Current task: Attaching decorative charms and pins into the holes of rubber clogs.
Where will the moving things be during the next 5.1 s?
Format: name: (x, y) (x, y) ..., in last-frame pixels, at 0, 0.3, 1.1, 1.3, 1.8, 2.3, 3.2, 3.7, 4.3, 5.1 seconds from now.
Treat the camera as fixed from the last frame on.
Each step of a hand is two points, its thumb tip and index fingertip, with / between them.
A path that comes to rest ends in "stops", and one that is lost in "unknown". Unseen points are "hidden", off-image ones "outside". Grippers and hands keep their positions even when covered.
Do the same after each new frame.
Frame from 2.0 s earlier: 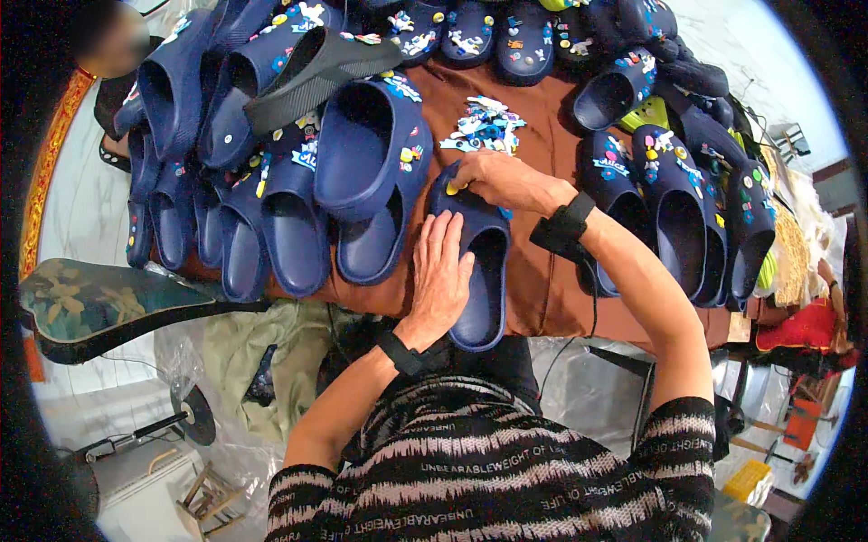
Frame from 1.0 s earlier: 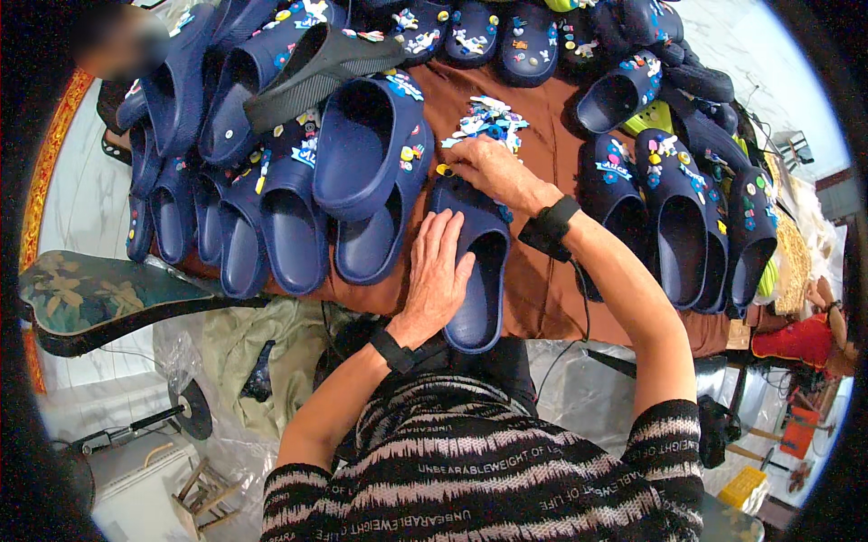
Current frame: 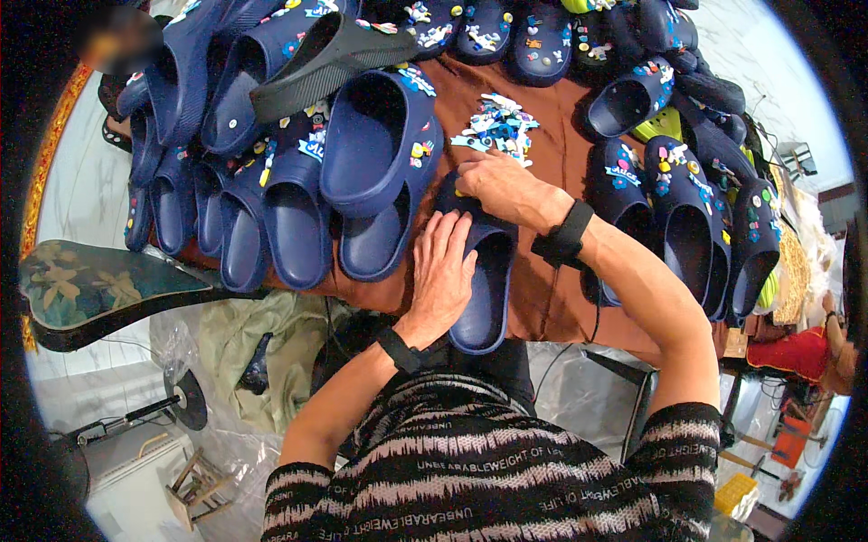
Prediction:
blue flower charm: hidden hidden hidden hidden hidden hidden hidden hidden (508, 129) (495, 152)
right hand: (479, 197)/(471, 195) (474, 195)/(466, 187) (470, 184)/(466, 178) (465, 186)/(464, 181) (486, 200)/(467, 195) (474, 195)/(464, 190) (481, 200)/(466, 193) (516, 132)/(514, 127) (503, 134)/(509, 130) (490, 178)/(485, 176)

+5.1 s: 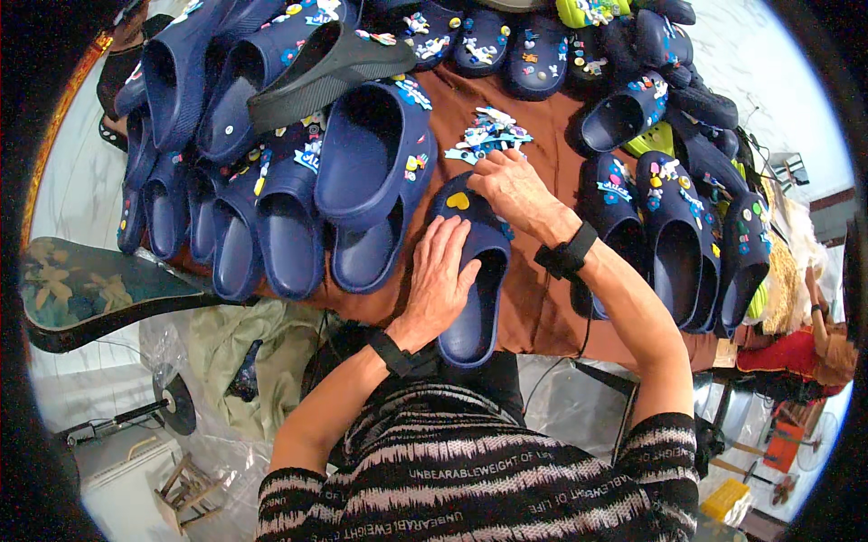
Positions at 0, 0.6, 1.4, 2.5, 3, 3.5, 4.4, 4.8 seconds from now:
blue flower charm: (491, 166) (481, 186) stops
blue Alice banner charm: hidden hidden hidden (468, 155) (451, 215) (443, 222) (457, 222) (457, 222)
right hand: (484, 192)/(478, 190) (494, 185)/(487, 181) (492, 170)/(505, 161) (479, 161)/(487, 156) (469, 215)/(467, 210) (472, 225)/(464, 223) (505, 153)/(497, 150) (483, 152)/(486, 143)

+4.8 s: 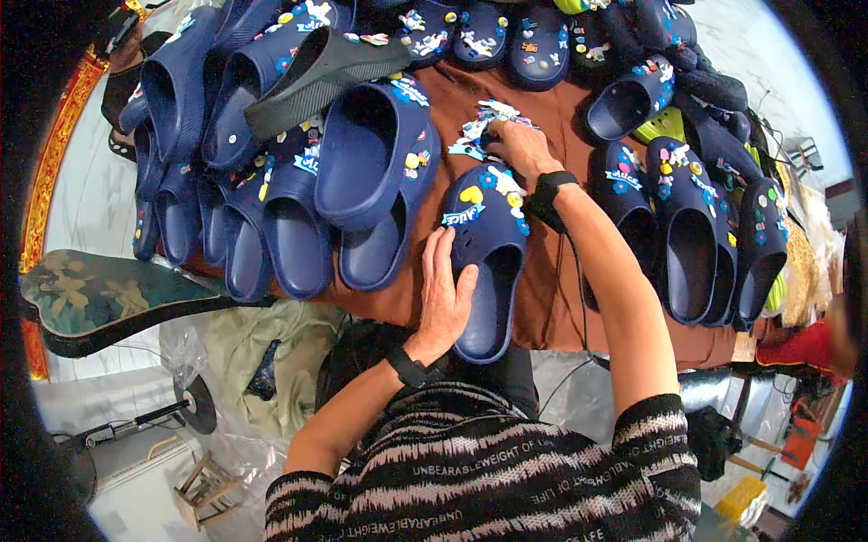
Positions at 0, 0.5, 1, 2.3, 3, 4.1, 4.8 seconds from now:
small blue charm: hidden (506, 124) (482, 220) (465, 233) (464, 232) hidden hidden
right hand: (491, 146)/(494, 137) (507, 132)/(509, 132) (485, 218)/(494, 218) (480, 255)/(480, 234) (483, 239)/(478, 213) (491, 103)/(488, 96) (492, 114)/(479, 109)

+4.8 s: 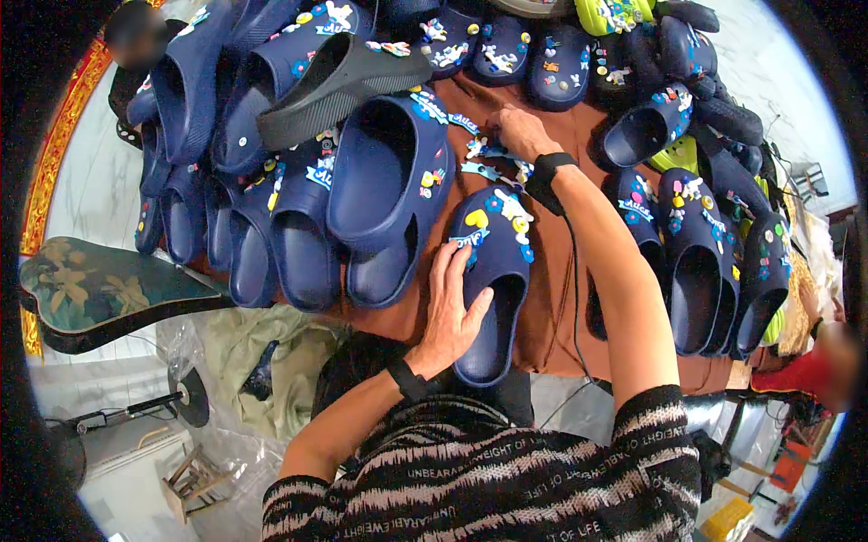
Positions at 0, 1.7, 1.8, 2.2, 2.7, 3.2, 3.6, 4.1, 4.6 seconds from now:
left hand: (486, 291)/(463, 247) (492, 291)/(448, 242) (493, 290)/(449, 242) (489, 288)/(464, 259) (485, 288)/(460, 254) (474, 283)/(465, 252) (466, 277)/(465, 254) (452, 272)/(448, 259) (461, 281)/(462, 270)
right hand: (502, 130)/(490, 124) (474, 257)/(474, 248) (474, 261)/(469, 252) (467, 257)/(470, 246) (482, 280)/(490, 268) (498, 286)/(491, 277) (489, 297)/(484, 271) (462, 293)/(469, 276) (489, 284)/(485, 274)

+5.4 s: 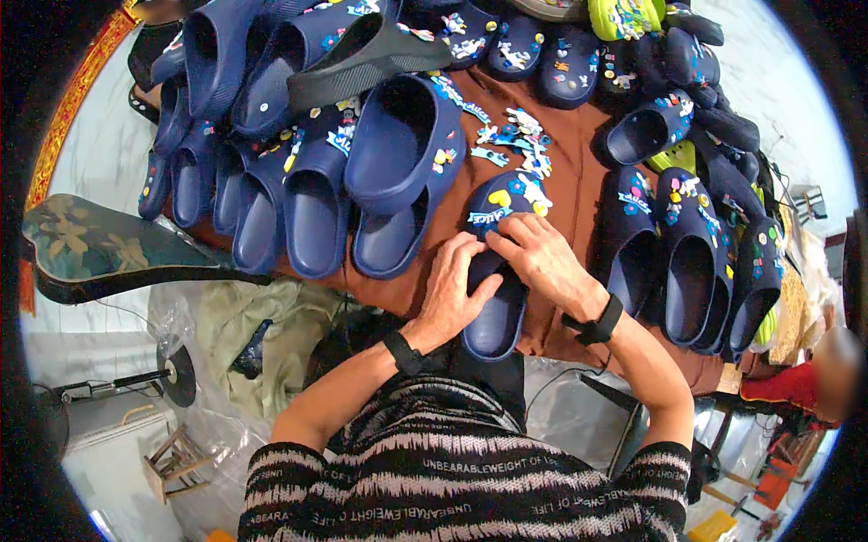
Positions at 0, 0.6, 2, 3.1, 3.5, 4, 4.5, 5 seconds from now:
left hand: (492, 276)/(480, 244) (495, 281)/(485, 245) (499, 281)/(481, 238) (496, 278)/(482, 237) (495, 280)/(482, 246) (492, 283)/(492, 263) (492, 275)/(486, 238) (491, 257)/(487, 231)
right hand: (510, 257)/(494, 237) (516, 263)/(502, 242) (505, 250)/(500, 235) (503, 235)/(501, 230) (506, 256)/(507, 247) (513, 261)/(511, 250) (510, 255)/(501, 241) (520, 240)/(504, 224)

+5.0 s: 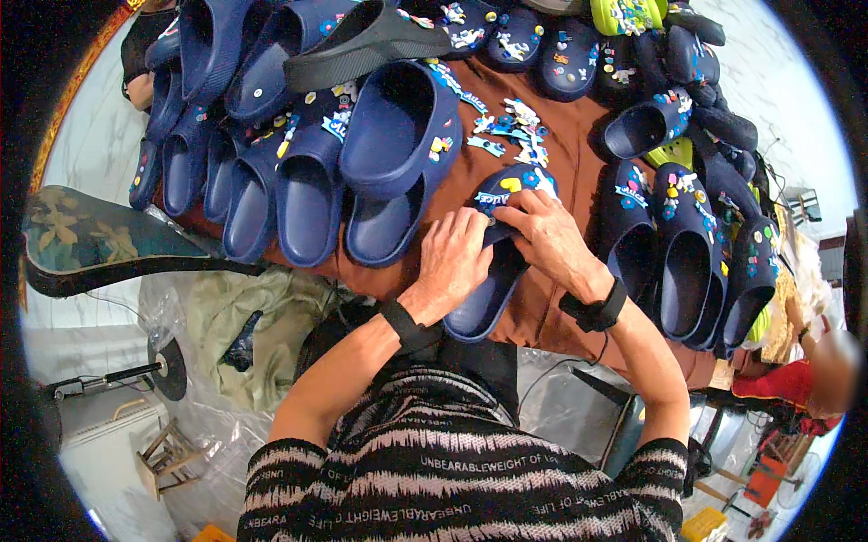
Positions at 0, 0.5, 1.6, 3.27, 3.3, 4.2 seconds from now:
navy rubber clog: (499, 252) (500, 253) (519, 249) (728, 274) (728, 272) (735, 259)
left hand: (486, 247)/(483, 221) (488, 239)/(489, 223) (495, 242)/(504, 191) (449, 272)/(450, 249) (450, 273)/(450, 249) (450, 286)/(454, 266)
right hand: (516, 231)/(501, 214) (514, 223)/(498, 205) (520, 259)/(545, 218) (736, 276)/(744, 276) (736, 276)/(745, 275) (436, 126)/(465, 103)

